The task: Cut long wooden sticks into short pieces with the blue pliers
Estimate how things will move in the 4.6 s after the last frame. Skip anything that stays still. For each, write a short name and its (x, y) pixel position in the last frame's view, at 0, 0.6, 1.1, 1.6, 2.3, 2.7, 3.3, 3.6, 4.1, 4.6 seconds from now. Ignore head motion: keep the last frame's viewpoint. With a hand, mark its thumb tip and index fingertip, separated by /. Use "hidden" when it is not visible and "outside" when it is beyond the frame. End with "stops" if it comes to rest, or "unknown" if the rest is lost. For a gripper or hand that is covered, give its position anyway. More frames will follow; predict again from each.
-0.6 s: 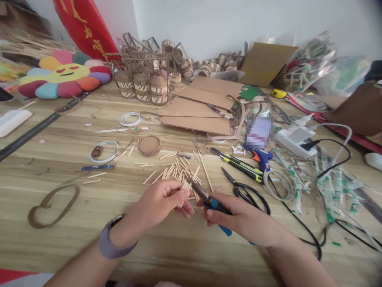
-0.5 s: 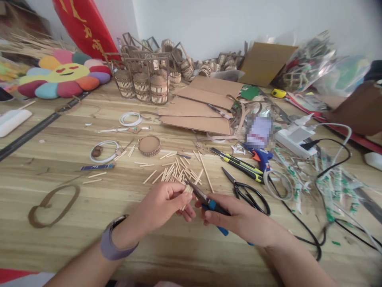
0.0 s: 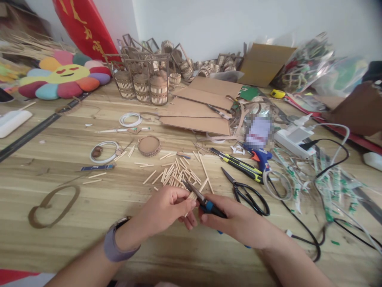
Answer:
blue-handled pliers: (205, 204) (206, 204) (204, 201) (204, 203) (207, 193) (205, 194) (223, 189) (211, 203) (208, 193) (212, 182)
small bunch of wooden sticks: (189, 199) (192, 200) (191, 196) (192, 196) (195, 195) (194, 196) (195, 199) (194, 207) (192, 205) (186, 191)
left hand: (201, 201)/(196, 215) (199, 203)/(194, 219) (197, 194)/(196, 210) (197, 197)/(194, 214) (193, 202)/(193, 210) (190, 201)/(193, 206) (197, 203)/(192, 220) (202, 195)/(198, 207) (207, 206)/(198, 214) (183, 185)/(183, 194)
right hand: (201, 217)/(197, 224) (199, 214)/(198, 217) (199, 213)/(198, 213) (201, 213)/(199, 214) (204, 196)/(201, 191) (206, 198)/(201, 192) (210, 198)/(212, 200) (207, 209)/(201, 210) (201, 204)/(200, 197) (214, 187)/(215, 183)

